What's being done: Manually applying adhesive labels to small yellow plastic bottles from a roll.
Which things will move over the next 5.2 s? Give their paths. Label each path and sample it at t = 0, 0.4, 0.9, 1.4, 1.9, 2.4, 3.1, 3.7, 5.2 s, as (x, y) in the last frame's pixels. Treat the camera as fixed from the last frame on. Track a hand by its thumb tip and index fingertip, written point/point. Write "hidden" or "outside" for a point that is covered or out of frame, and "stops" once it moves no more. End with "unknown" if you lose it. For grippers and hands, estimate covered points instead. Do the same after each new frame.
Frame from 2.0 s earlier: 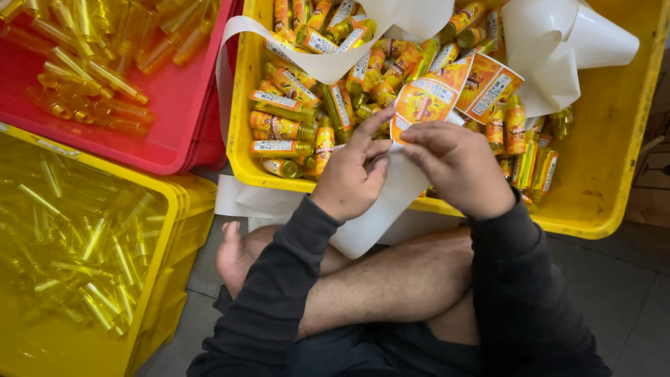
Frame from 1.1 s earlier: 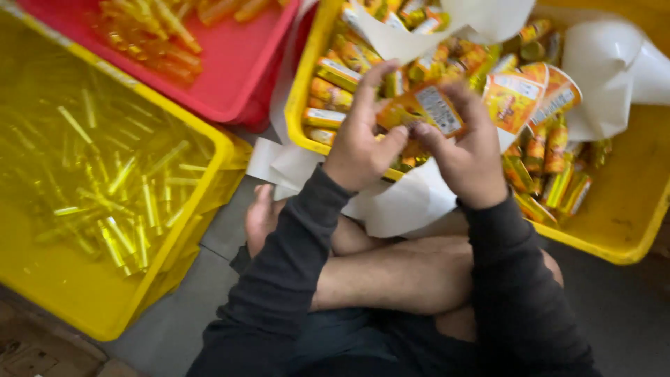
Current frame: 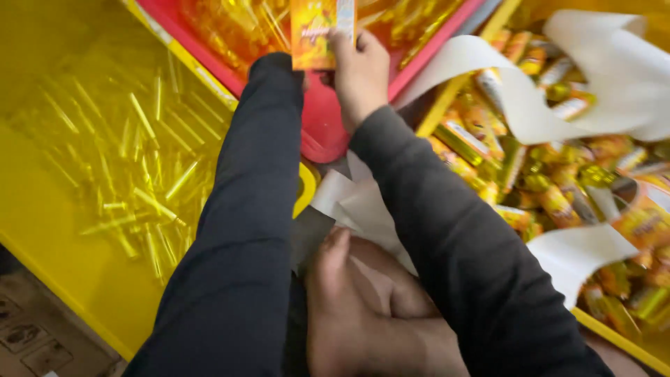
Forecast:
orange Passion label: (321, 31) (437, 171) outside (598, 258) (589, 256) (582, 254) (561, 262) (550, 260) (555, 267)
small yellow plastic bottle: hidden hidden (419, 112) (524, 210) (530, 227) (530, 231) (531, 229) (524, 233) (543, 258)
left hand: (285, 83)/(278, 74) (292, 83)/(280, 73) (414, 142)/(403, 94) (521, 226)/(516, 181) (528, 230)/(530, 191) (521, 233)/(531, 199) (519, 233)/(534, 195) (516, 235)/(527, 198) (553, 314)/(562, 228)
right hand: (339, 36)/(329, 36) (461, 171)/(451, 170) outside (603, 264)/(612, 248) (591, 263)/(600, 243) (594, 260)/(599, 245) (573, 260)/(571, 247) (564, 258)/(565, 250) (588, 253)/(569, 268)

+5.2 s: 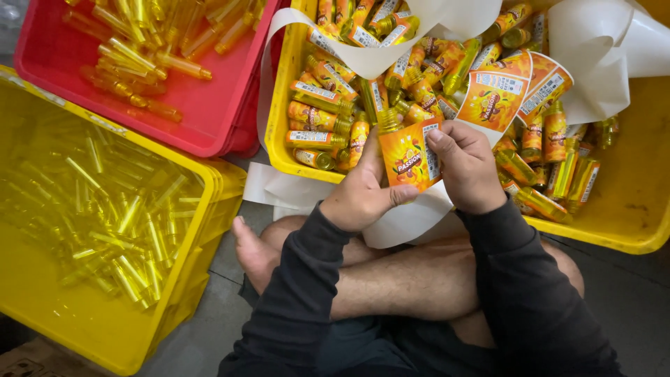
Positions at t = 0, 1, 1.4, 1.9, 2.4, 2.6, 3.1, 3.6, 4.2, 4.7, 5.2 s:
orange Passion label: (411, 156) (411, 170) (414, 160) (397, 157) (562, 102) hidden hidden hidden hidden hidden hidden
small yellow plastic bottle: (399, 152) (406, 166) (409, 157) (392, 161) (557, 101) hidden hidden hidden hidden hidden hidden
roll of orange labels with backing strip: (544, 87) (544, 87) (544, 87) (544, 87) (544, 87) (544, 87) (528, 107) (522, 106) (525, 105) (527, 106) (520, 107)
orange Passion label: (492, 101) (492, 101) (492, 101) (492, 101) (492, 101) (492, 101) (401, 162) (418, 127) (438, 115) (421, 133) (431, 139)
left hand: (414, 194)/(396, 119) (407, 196)/(403, 149) (407, 179)/(396, 134) (389, 162)/(398, 151) (400, 170)/(400, 122) (397, 169)/(400, 126) (360, 143)/(381, 117) (393, 163)/(370, 107) (397, 219)/(409, 176) (396, 181)/(397, 158) (403, 185)/(414, 166)
right hand: (437, 134)/(434, 154) (427, 140)/(427, 157) (426, 139)/(427, 156) (387, 176)/(396, 149) (545, 114)/(578, 101) (506, 111)/(550, 93) (401, 164)/(407, 149) (426, 146)/(428, 130) (433, 159)/(447, 110) (424, 157)/(437, 121) (416, 167)/(419, 149)

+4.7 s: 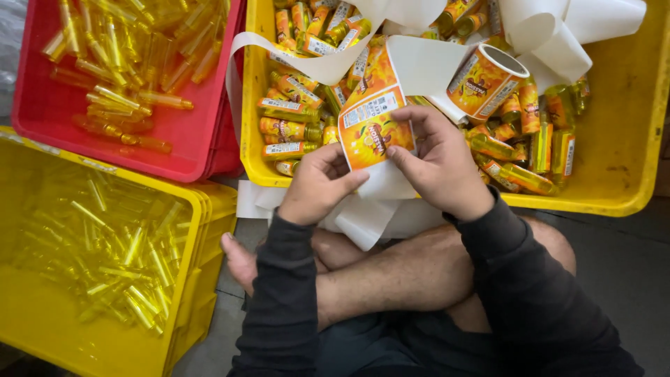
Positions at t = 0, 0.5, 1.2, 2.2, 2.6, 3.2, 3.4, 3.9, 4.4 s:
roll of orange labels with backing strip: (487, 84) (480, 85) (476, 78) (482, 78) (463, 86) (493, 81) (493, 81) (493, 81) hidden
orange Passion label: (375, 129) (383, 133) (395, 163) (418, 124) (389, 166) (401, 131) (385, 147) (263, 111) (134, 100)
left hand: (367, 178)/(365, 155) (374, 181)/(381, 162) (369, 188)/(374, 184) (375, 234)/(367, 219) (357, 233)/(367, 214) (375, 181)/(343, 112) (357, 167)/(325, 108) (227, 157)/(186, 118) (165, 118)/(164, 105)
right hand: (386, 151)/(393, 115) (378, 162)/(376, 145) (374, 174)/(368, 167) (458, 107)/(438, 107) (396, 145)/(382, 144) (360, 174)/(372, 149) (378, 165)/(403, 105) (299, 104)/(302, 102) (171, 107)/(175, 103)

